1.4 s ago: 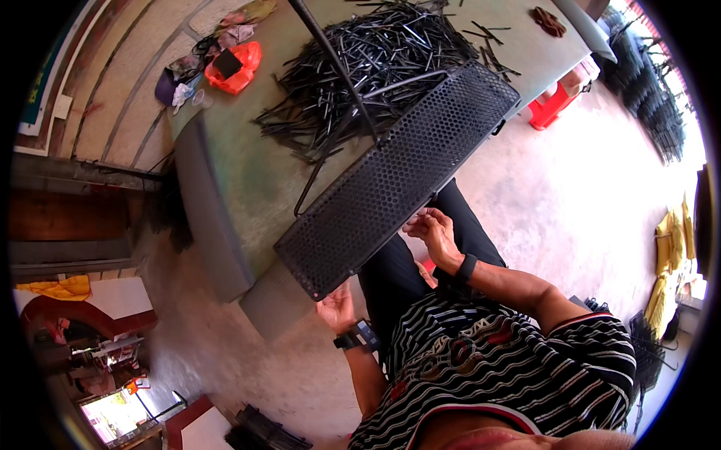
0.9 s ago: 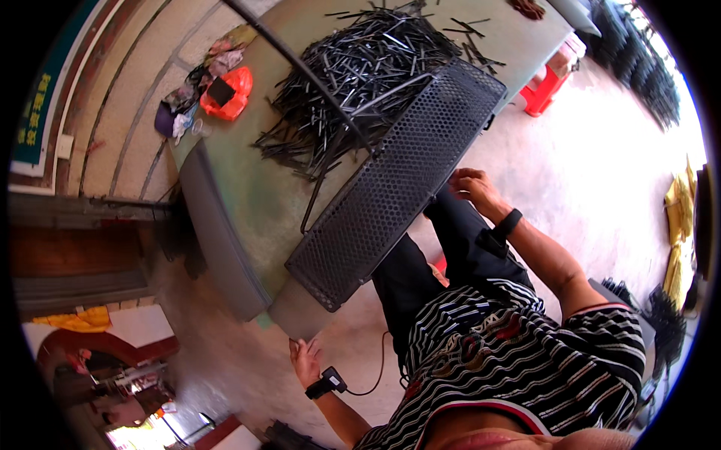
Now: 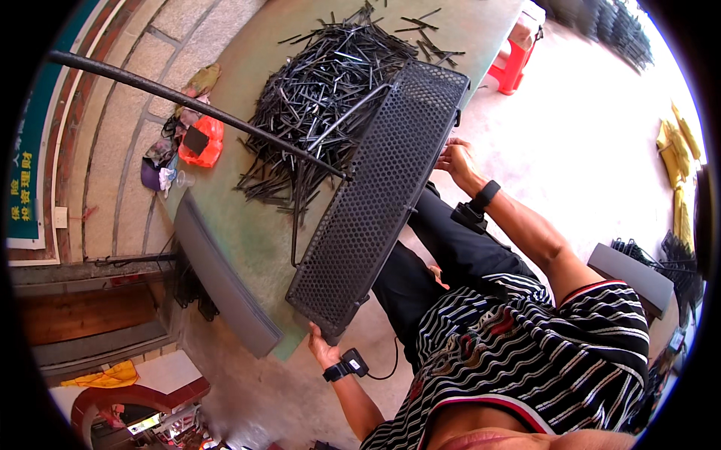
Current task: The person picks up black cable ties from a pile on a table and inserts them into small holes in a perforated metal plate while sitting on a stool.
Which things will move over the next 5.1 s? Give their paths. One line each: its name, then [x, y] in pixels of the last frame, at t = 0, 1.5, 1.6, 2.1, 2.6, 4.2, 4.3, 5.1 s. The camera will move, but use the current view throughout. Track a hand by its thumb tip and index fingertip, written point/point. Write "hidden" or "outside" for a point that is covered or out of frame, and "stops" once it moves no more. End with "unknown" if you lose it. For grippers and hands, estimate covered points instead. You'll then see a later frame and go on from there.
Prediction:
black perforated metal rack with hook rod: [380, 199] [376, 199] [379, 197] [385, 219] [387, 218] [390, 222] [389, 221] [389, 194]
left hand: [312, 323]/[317, 318] [307, 304]/[304, 309] [309, 303]/[305, 307] [282, 305]/[285, 310] [276, 308]/[279, 310] [276, 313]/[274, 314] [276, 313]/[274, 314] [293, 297]/[295, 299]
right hand: [447, 151]/[441, 144] [465, 69]/[464, 85] [467, 70]/[466, 84] [503, 131]/[494, 143] [485, 89]/[498, 98] [446, 94]/[461, 104] [458, 106]/[473, 118] [430, 83]/[405, 63]

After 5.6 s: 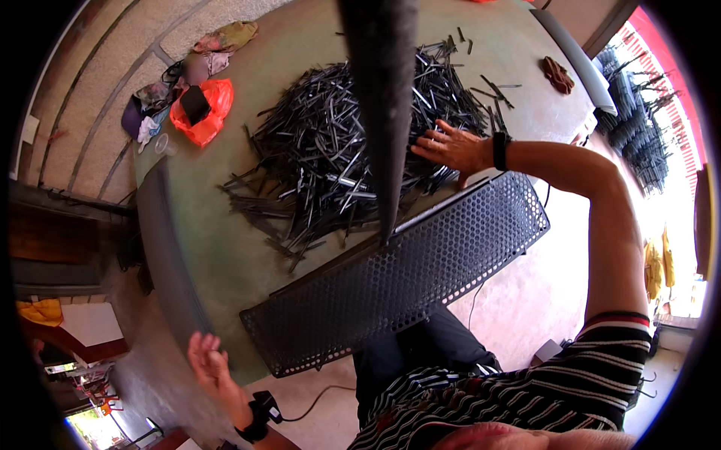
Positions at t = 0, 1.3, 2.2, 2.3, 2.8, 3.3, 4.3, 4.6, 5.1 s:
bundle of black cable ties: hidden hidden hidden hidden hidden hidden [309, 99] [312, 104] [304, 132]
left hand: [215, 351]/[198, 335] [224, 230]/[238, 197] [344, 166]/[350, 161] [347, 163]/[355, 158] [365, 69]/[357, 89] [329, 68]/[336, 70] [317, 110]/[322, 100] [324, 107]/[330, 108] [320, 137]/[323, 132]
right hand: [463, 188]/[413, 149] [440, 139]/[413, 123] [447, 117]/[425, 106] [450, 113]/[426, 98] [370, 81]/[369, 81] [341, 118]/[340, 70] [338, 73]/[354, 49] [339, 113]/[351, 125] [397, 122]/[415, 118]

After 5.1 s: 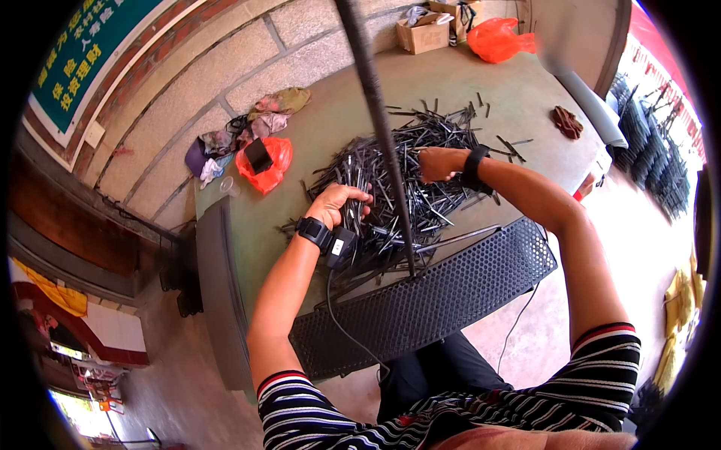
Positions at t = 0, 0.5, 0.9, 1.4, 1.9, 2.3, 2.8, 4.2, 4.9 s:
bundle of black cable ties: [354, 189] [251, 277] [241, 356] [245, 367] [282, 356] [285, 371] [271, 372] [265, 339] [285, 346]
left hand: [366, 193]/[368, 190] [256, 261]/[252, 252] [240, 338]/[235, 329] [256, 353]/[242, 344] [291, 354]/[283, 350] [300, 353]/[286, 353] [273, 359]/[268, 353] [279, 345]/[269, 351] [262, 351]/[244, 344]
right hand: [426, 183]/[440, 179] [464, 321]/[445, 299] [478, 323]/[476, 311] [476, 384]/[470, 376] [276, 379]/[267, 342] [268, 366]/[269, 359] [265, 353]/[262, 325] [615, 286]/[608, 277] [599, 303]/[590, 296]

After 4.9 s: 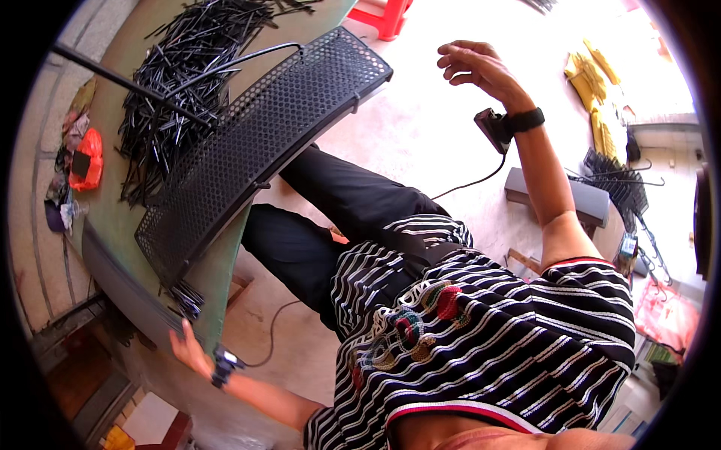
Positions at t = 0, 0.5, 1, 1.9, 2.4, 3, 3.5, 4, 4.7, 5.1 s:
left hand: [183, 323]/[173, 329] [272, 385]/[267, 380] [343, 354]/[342, 351] [359, 349]/[358, 347] [341, 333]/[318, 283] [483, 203]/[482, 173] [464, 155]/[455, 160] [470, 122]/[489, 113] [493, 155]/[507, 117] [358, 404]/[347, 386]
right hand: [452, 51]/[439, 53] [519, 87]/[505, 80] [509, 253]/[509, 247] [530, 71]/[519, 69] [639, 50]/[615, 17] unknown

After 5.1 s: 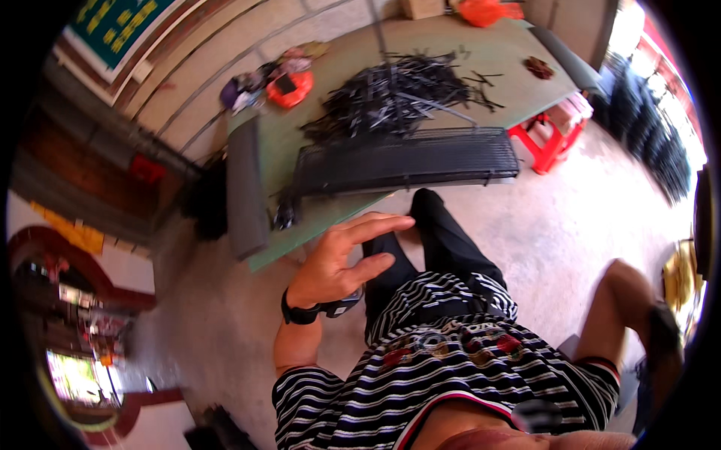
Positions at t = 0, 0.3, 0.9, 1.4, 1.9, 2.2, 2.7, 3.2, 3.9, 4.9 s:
black perforated metal rack with hook rod: [406, 161] [406, 161] [406, 161] [406, 161] [406, 161] [406, 161] [414, 173] [418, 160] [434, 168] [405, 149]
left hand: [387, 263]/[407, 221] [312, 326]/[316, 292] [298, 372]/[302, 359] [172, 365]/[158, 325] [171, 385]/[180, 364] [286, 196]/[283, 188] [307, 189]/[302, 188] [322, 195]/[319, 194] [307, 217]/[271, 210] [289, 203]/[283, 203]
right hand: [604, 313]/[598, 311] [400, 317]/[399, 316] [336, 246]/[341, 244] [295, 241]/[300, 227] [526, 250]/[523, 239] [542, 180]/[540, 187] [515, 155]/[522, 148] [515, 120]/[518, 115] [522, 129]/[526, 122] [308, 163]/[302, 152]

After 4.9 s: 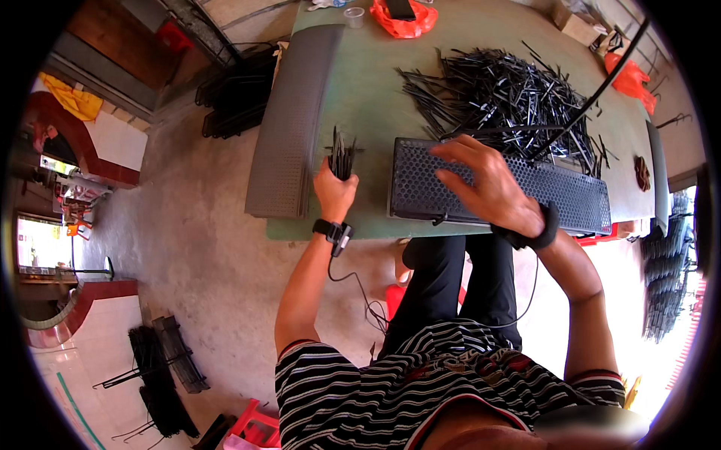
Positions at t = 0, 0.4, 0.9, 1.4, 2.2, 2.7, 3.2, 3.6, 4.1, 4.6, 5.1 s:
bundle of black cable ties: [340, 160] [335, 190] [333, 191] [340, 204] [416, 247] [328, 250] [351, 195] [365, 216] [414, 208] [396, 225] [431, 230]
single black cable tie: [354, 150] [354, 150] [343, 146] [341, 158] [446, 244] hidden hidden hidden hidden hidden hidden
left hand: [351, 172]/[341, 167] [361, 182]/[347, 178] [348, 183]/[343, 182] [353, 203]/[349, 191] [430, 257]/[431, 245] [342, 242]/[340, 235] [365, 192]/[366, 192] [378, 212]/[371, 207] [437, 210]/[429, 199] [418, 232]/[416, 225] [444, 254]/[442, 242]
right hand: [436, 174]/[431, 147] [333, 197]/[326, 177] [377, 164]/[378, 163] [372, 170]/[377, 164] [462, 249]/[466, 235] [579, 267]/[575, 260] [570, 217]/[566, 228] [576, 219]/[572, 231] [470, 253]/[469, 224] [433, 221]/[428, 207] [411, 189]/[413, 187]

